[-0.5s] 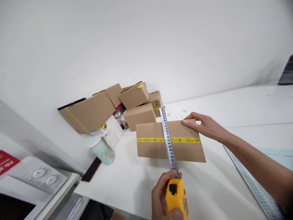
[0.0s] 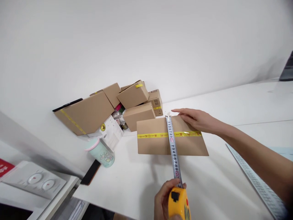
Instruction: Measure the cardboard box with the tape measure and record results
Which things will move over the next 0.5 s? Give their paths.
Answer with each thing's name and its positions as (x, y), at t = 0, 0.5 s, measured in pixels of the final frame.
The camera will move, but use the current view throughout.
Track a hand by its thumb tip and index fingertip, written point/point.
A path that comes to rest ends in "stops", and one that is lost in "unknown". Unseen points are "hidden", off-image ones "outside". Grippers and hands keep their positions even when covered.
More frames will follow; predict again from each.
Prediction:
right hand: (181, 116)/(173, 113) (182, 120)/(166, 116)

